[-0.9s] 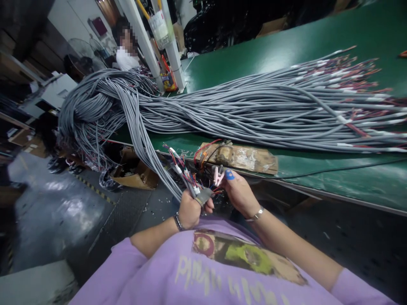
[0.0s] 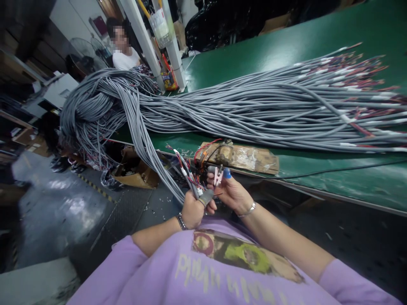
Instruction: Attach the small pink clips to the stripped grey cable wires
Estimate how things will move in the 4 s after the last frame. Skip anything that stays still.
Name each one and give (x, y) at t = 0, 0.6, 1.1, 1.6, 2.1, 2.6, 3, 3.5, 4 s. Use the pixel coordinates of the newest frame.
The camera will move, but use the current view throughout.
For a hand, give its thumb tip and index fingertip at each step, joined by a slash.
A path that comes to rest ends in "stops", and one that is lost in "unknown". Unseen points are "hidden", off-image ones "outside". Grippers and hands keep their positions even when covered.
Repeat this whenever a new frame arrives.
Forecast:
left hand: (214, 187)/(212, 202) (213, 191)/(207, 198) (216, 186)/(209, 191) (218, 187)/(209, 194) (214, 193)/(207, 198) (222, 205)/(210, 206) (214, 197)/(210, 212) (215, 188)/(215, 203) (218, 189)/(215, 202)
right hand: (219, 167)/(212, 172) (222, 170)/(213, 175) (220, 166)/(215, 172) (218, 169)/(217, 169) (229, 184)/(214, 188) (208, 196)/(214, 199) (218, 183)/(222, 191) (223, 170)/(217, 181) (226, 169)/(213, 175)

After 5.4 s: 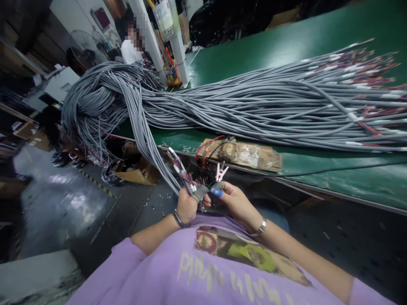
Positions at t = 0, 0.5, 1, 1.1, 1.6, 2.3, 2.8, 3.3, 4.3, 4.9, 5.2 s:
left hand: (208, 186)/(207, 197) (213, 192)/(208, 200) (209, 188)/(206, 200) (209, 189)/(206, 201) (220, 185)/(213, 197) (214, 188)/(211, 201) (218, 185)/(215, 195) (214, 188)/(212, 200) (215, 186)/(210, 195) (218, 193)/(210, 202) (223, 199)/(213, 204)
right hand: (212, 189)/(217, 195) (207, 187)/(212, 190) (221, 183)/(219, 191) (227, 177)/(219, 186) (225, 163)/(213, 170) (223, 162)/(215, 168) (223, 164)/(210, 170) (228, 161)/(214, 168) (226, 166)/(216, 167) (215, 191)/(214, 193) (211, 192)/(213, 196)

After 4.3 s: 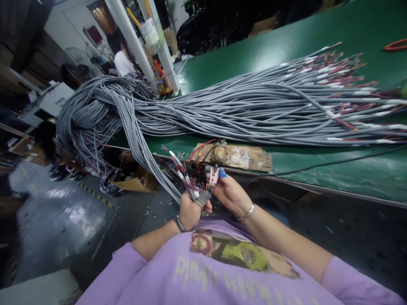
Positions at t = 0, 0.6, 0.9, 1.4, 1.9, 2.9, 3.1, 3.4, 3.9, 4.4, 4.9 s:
left hand: (210, 190)/(207, 199) (214, 197)/(207, 206) (218, 203)/(210, 209) (208, 193)/(207, 207) (212, 190)/(212, 202) (212, 192)/(212, 206) (212, 192)/(212, 207) (210, 189)/(213, 202) (212, 190)/(213, 202) (209, 193)/(211, 208) (213, 189)/(212, 202)
right hand: (219, 170)/(211, 171) (210, 195)/(209, 198) (206, 197)/(209, 200) (215, 189)/(216, 192) (218, 170)/(213, 183) (221, 164)/(209, 172) (216, 169)/(210, 173) (221, 169)/(211, 178) (216, 168)/(212, 172) stops

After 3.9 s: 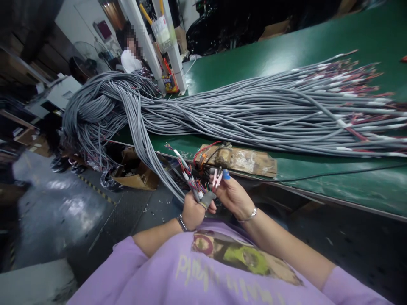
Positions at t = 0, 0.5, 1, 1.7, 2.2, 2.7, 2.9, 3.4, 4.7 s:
left hand: (214, 191)/(214, 203) (211, 194)/(212, 210) (216, 191)/(214, 203) (213, 198)/(210, 213) (213, 197)/(210, 212) (212, 189)/(212, 203) (214, 190)/(212, 203) (215, 190)/(213, 203) (218, 213)/(215, 204)
right hand: (220, 170)/(215, 174) (221, 170)/(212, 174) (221, 171)/(212, 175) (213, 199)/(215, 202) (214, 187)/(219, 194) (218, 168)/(212, 175) (220, 169)/(211, 175) (220, 170)/(210, 176) (201, 203)/(207, 202)

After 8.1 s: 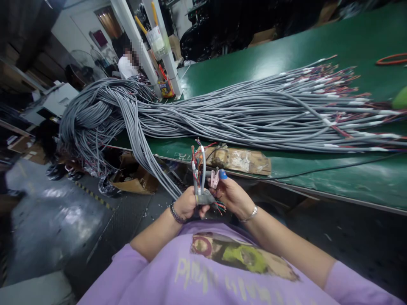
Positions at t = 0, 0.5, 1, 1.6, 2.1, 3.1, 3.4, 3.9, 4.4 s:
left hand: (216, 197)/(209, 202) (216, 196)/(208, 201) (215, 196)/(208, 209) (217, 194)/(211, 207) (213, 199)/(207, 211) (214, 193)/(210, 206) stops
right hand: (216, 168)/(209, 177) (223, 168)/(211, 180) (219, 172)/(213, 181) (215, 168)/(210, 175) (221, 174)/(210, 184) (216, 168)/(212, 174) (221, 166)/(210, 173) (209, 195)/(210, 195) (207, 195)/(212, 200)

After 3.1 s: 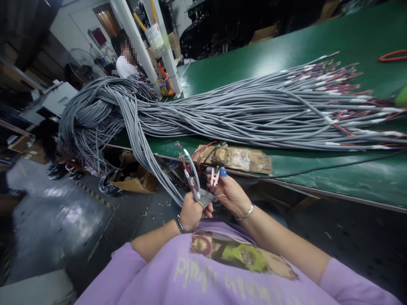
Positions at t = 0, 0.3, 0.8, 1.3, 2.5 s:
right hand: (216, 167)/(212, 173) (221, 165)/(210, 172) (209, 194)/(210, 194) (207, 194)/(212, 198) unknown

